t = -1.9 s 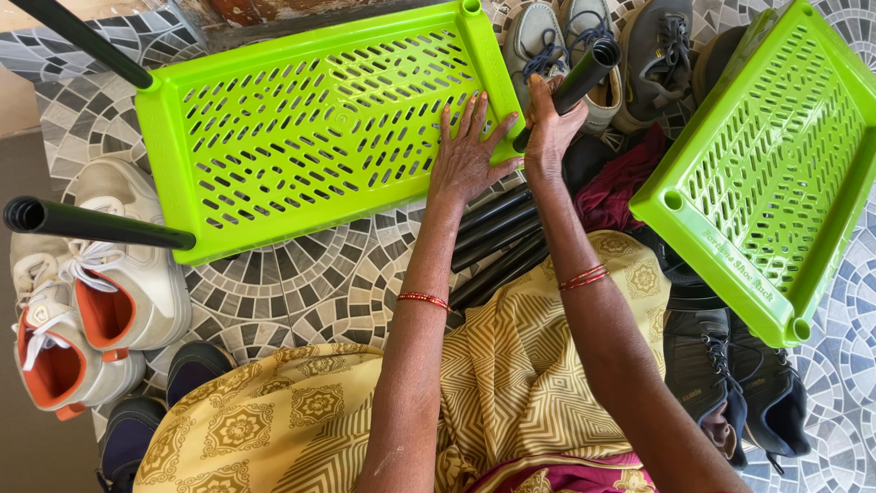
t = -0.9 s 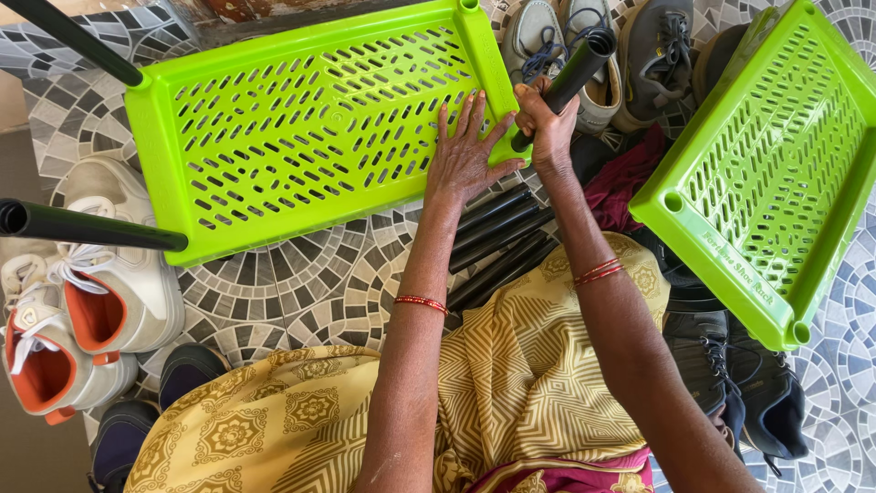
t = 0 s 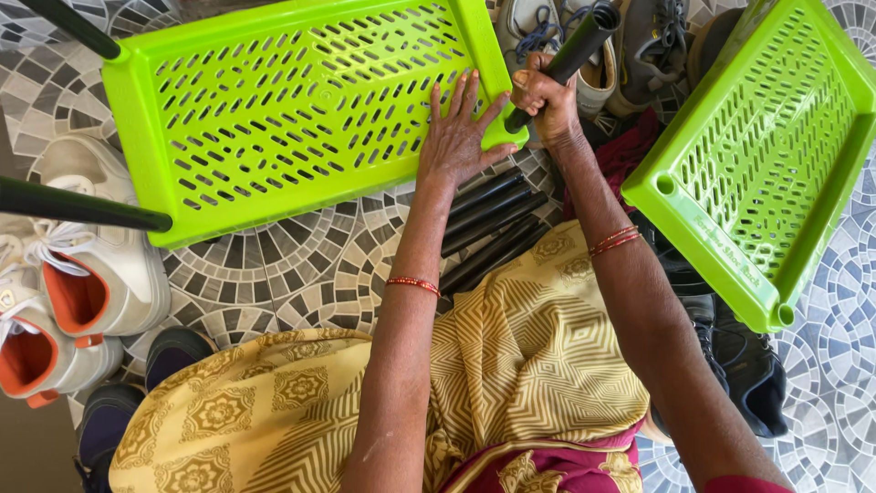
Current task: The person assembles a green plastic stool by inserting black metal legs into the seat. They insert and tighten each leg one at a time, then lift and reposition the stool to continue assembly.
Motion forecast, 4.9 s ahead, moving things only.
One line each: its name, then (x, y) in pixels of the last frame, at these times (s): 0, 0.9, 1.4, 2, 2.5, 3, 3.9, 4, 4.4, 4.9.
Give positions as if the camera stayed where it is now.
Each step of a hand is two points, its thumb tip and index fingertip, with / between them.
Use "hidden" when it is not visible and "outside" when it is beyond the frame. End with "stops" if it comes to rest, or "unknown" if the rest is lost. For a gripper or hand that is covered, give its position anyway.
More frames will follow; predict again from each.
black tube leg: (561, 68) (553, 62) (555, 68) (559, 71) (567, 67) (559, 71) (562, 69) (558, 67) (594, 57) (506, 186)
left hand: (518, 151)/(506, 94) (516, 150)/(503, 95) (516, 151)/(504, 94) (516, 149)/(507, 94) (519, 149)/(510, 92) (515, 148)/(507, 93) (517, 150)/(507, 93) (517, 150)/(508, 93) (518, 147)/(508, 88) (456, 161)/(461, 139)
right hand: (522, 75)/(546, 87) (510, 79)/(528, 91) (512, 72)/(525, 85) (526, 61)/(535, 73) (527, 68)/(547, 82) (523, 58)/(535, 79) (521, 70)/(538, 84) (518, 76)/(540, 90) (549, 52)/(567, 74) (496, 196)/(501, 178)

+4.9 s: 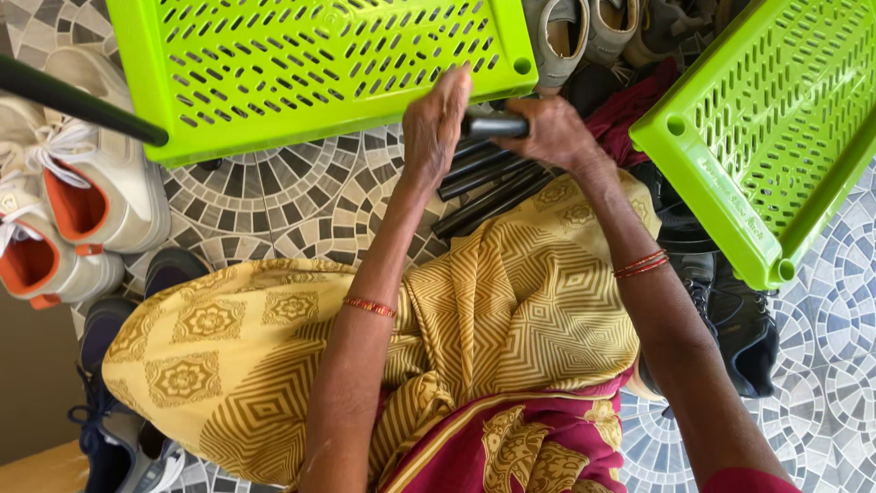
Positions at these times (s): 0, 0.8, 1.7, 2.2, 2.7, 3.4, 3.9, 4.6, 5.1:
green slotted plastic tray with black legs: (328, 48) (328, 48) (354, 12) (372, 15) (385, 10) (378, 15) outside outside outside
black tube leg: (509, 126) (489, 169) (490, 179) (490, 179) (490, 179) (490, 179) (490, 179) hidden hidden
left hand: (460, 90)/(468, 75) (458, 197)/(455, 170) (129, 59)/outside (145, 68)/(104, 59) (177, 68)/(142, 55) (216, 127)/(141, 162) (188, 70)/(174, 71) outside unknown
right hand: (498, 137)/(505, 119) (486, 192)/(489, 161) (445, 123)/(450, 74) (449, 120)/(467, 68) (462, 121)/(479, 72) (575, 69)/(587, 67) (548, 11)/(564, 20) (475, 36)/(470, 34) (433, 104)/(437, 94)

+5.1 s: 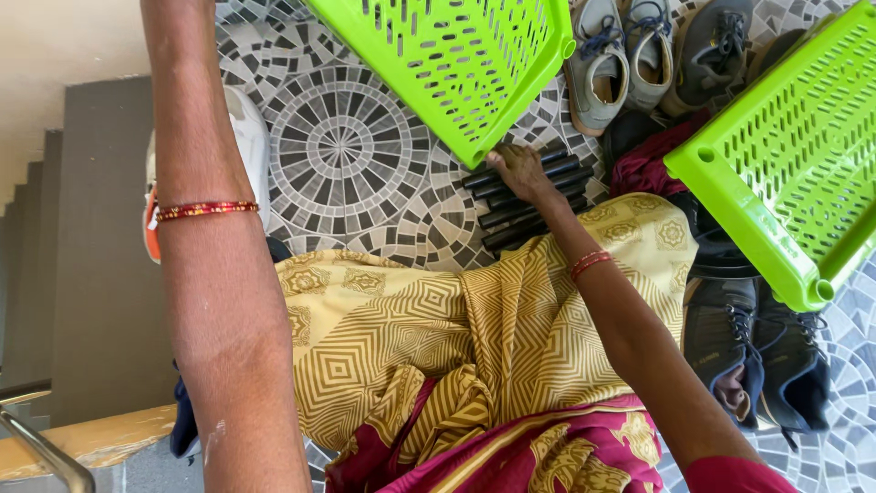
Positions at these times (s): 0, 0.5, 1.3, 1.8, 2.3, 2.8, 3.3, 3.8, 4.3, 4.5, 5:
green slotted plastic tray with black legs: (458, 37) (521, 38) outside (466, 16) (418, 7) (410, 28) (406, 23) (404, 11) (416, 26) (418, 26) (420, 42)
right hand: (492, 156)/(497, 152) (557, 122)/(566, 114) outside outside outside outside outside outside outside (569, 27)/(548, 21) outside

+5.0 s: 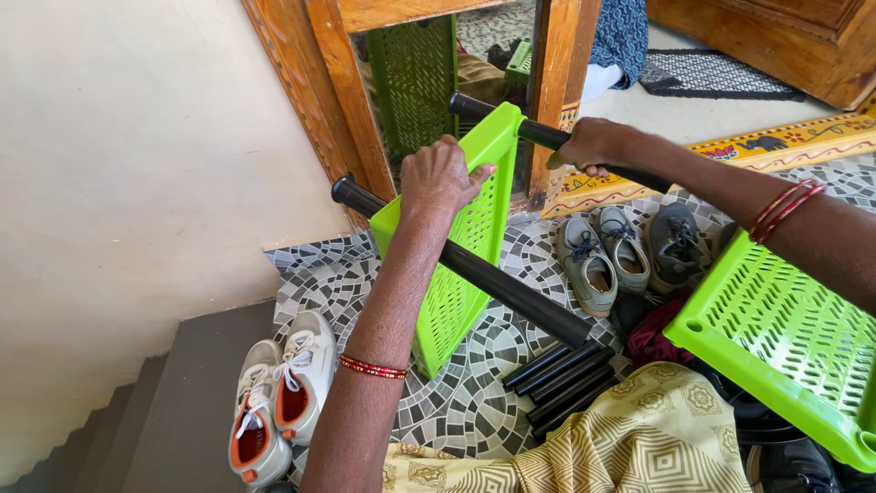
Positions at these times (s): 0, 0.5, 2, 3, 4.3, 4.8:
green slotted plastic tray with black legs: (458, 246) (456, 245) (437, 239) (434, 210) (435, 233) (430, 232)
black tube leg: (595, 155) (593, 145) (568, 202) (524, 218) (551, 216) (553, 218)
left hand: (495, 171)/(447, 161) (488, 176)/(448, 170) (482, 187)/(452, 149) (550, 161)/(502, 162) (495, 162)/(482, 148) (485, 166)/(479, 143)
right hand: (552, 168)/(586, 170) (571, 151)/(584, 141) (520, 176)/(533, 180) (517, 161)/(496, 172) (536, 193)/(533, 200) (540, 163)/(517, 179)

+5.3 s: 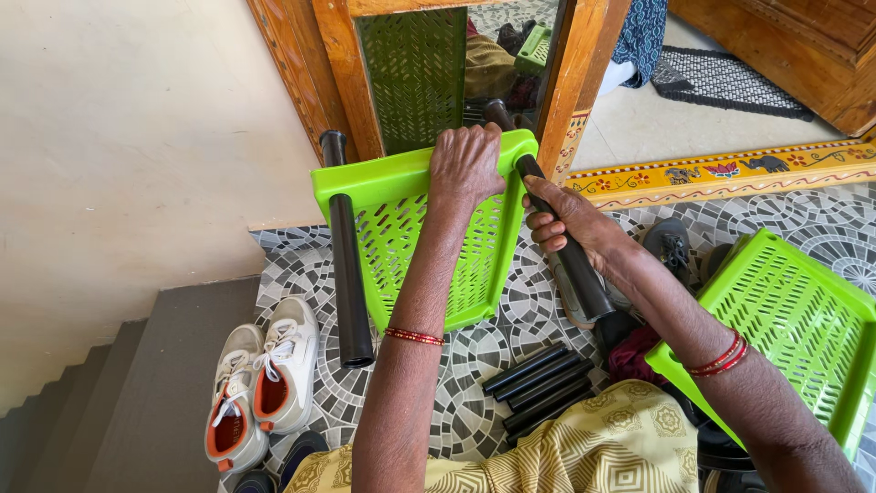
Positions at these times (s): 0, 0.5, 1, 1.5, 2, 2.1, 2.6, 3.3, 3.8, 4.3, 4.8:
left hand: (492, 169)/(485, 146) (486, 169)/(483, 149) (508, 186)/(487, 155) (492, 174)/(486, 156) (497, 174)/(486, 153) (506, 175)/(488, 153) (491, 178)/(487, 157) (498, 178)/(487, 157) (506, 173)/(489, 150) (491, 168)/(485, 149) (492, 173)/(490, 155)
right hand: (531, 182)/(533, 206) (546, 173)/(523, 179) (535, 174)/(520, 197) (546, 177)/(528, 191) (552, 173)/(522, 189) (551, 178)/(527, 182) (540, 183)/(529, 206) (550, 175)/(525, 193) (557, 175)/(520, 181) (544, 171)/(519, 184) (541, 174)/(529, 200)

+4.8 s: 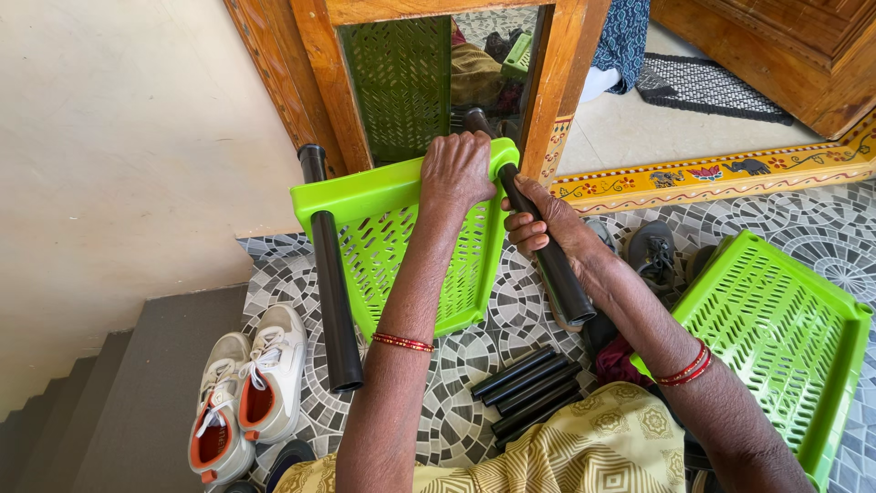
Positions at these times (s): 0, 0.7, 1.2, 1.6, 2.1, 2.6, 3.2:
right hand: (524, 180)/(512, 206) (527, 180)/(506, 201) (531, 189)/(501, 196) (514, 195)/(498, 214) (530, 193)/(499, 202) (520, 191)/(505, 206) (533, 196)/(510, 216)

